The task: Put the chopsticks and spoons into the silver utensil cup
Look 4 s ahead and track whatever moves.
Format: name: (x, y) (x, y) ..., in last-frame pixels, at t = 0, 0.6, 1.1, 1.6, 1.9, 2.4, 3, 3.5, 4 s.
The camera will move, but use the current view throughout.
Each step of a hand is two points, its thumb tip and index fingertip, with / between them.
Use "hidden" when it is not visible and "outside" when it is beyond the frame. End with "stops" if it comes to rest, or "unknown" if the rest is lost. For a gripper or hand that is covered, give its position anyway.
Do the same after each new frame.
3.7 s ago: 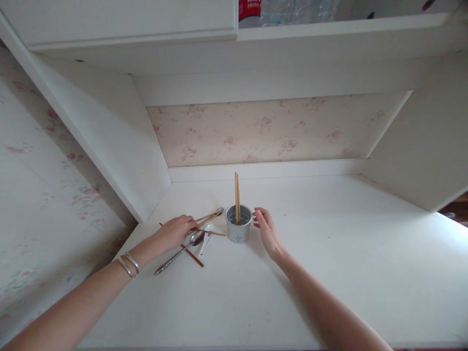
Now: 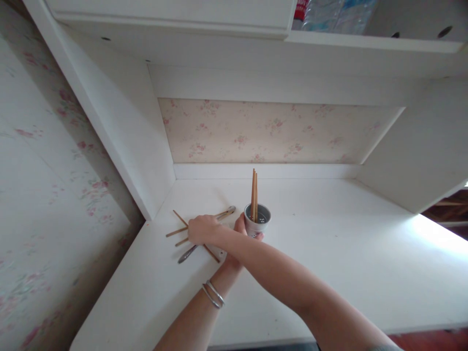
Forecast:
silver utensil cup: (257, 222) (260, 224) (262, 225) (268, 227) (266, 228) (267, 229) (270, 229) stops
wooden chopstick: (196, 236) (201, 199) (280, 169) (286, 192) (275, 197) (271, 200) hidden hidden hidden
wooden chopstick: (184, 229) (184, 229) (184, 229) (184, 229) (184, 229) (184, 229) (184, 229) (207, 221) (205, 191)
right hand: (189, 235)/(190, 233) (203, 198)/(203, 200) (285, 169)/(277, 173) (290, 194)/(285, 197) (280, 200)/(275, 205) (275, 204)/(272, 209) (278, 231)/(277, 204) (280, 228)/(281, 204) (290, 217)/(287, 202)

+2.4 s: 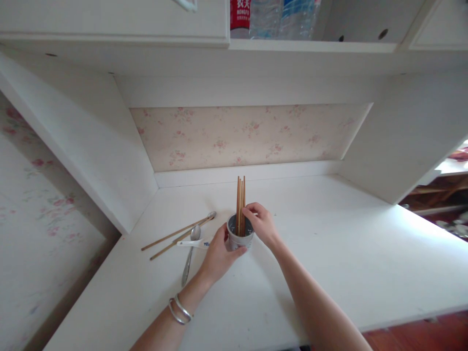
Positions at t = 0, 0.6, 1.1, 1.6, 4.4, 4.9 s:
wooden chopstick: (176, 233) (176, 233) (178, 231) (173, 200) hidden hidden
left hand: (245, 248)/(234, 223) (242, 251)/(230, 221) (179, 231)/(179, 233) (175, 201)/(175, 196) unknown
right hand: (245, 208)/(244, 213) (245, 236)/(248, 208) (248, 233)/(251, 207) (257, 221)/(258, 205) (181, 237)/(180, 238) (184, 235)/(184, 235)

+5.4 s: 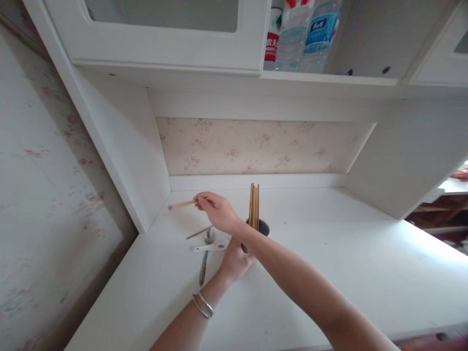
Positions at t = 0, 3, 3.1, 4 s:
right hand: (200, 200)/(194, 199) (282, 220)/(281, 215) (281, 222)/(280, 214) (254, 253)/(262, 222)

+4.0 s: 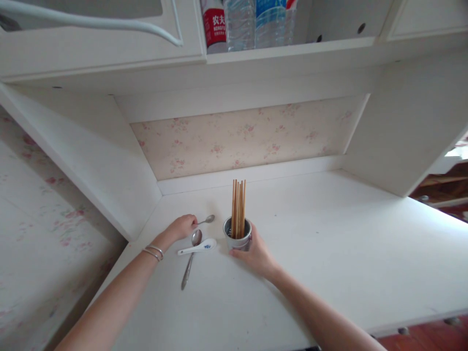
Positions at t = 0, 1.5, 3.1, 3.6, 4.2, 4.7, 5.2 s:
slender metal spoon: (198, 223) (228, 216) stops
large metal spoon: (191, 258) (191, 258) (182, 253) (172, 245) (239, 202) (247, 218) (249, 220)
left hand: (197, 225)/(197, 227) (233, 217)/(236, 213) unknown
right hand: (233, 253)/(243, 219) (234, 252)/(242, 220) (186, 243)/(191, 237) (173, 238)/(180, 235) (239, 199)/(240, 204) (245, 220)/(249, 222) (248, 222)/(247, 224)

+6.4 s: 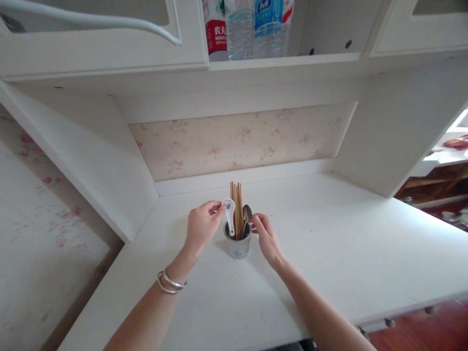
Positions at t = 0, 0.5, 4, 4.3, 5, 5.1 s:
silver utensil cup: (238, 243) (238, 243) (295, 202) stops
white ceramic spoon: (230, 215) (235, 229) (292, 192) stops
left hand: (226, 206)/(225, 207) (234, 221)/(232, 224) unknown
right hand: (257, 218)/(251, 218) (253, 223)/(249, 216) (288, 207)/(304, 193) (293, 210)/(318, 197) (216, 251)/(214, 242) (218, 252)/(214, 242)

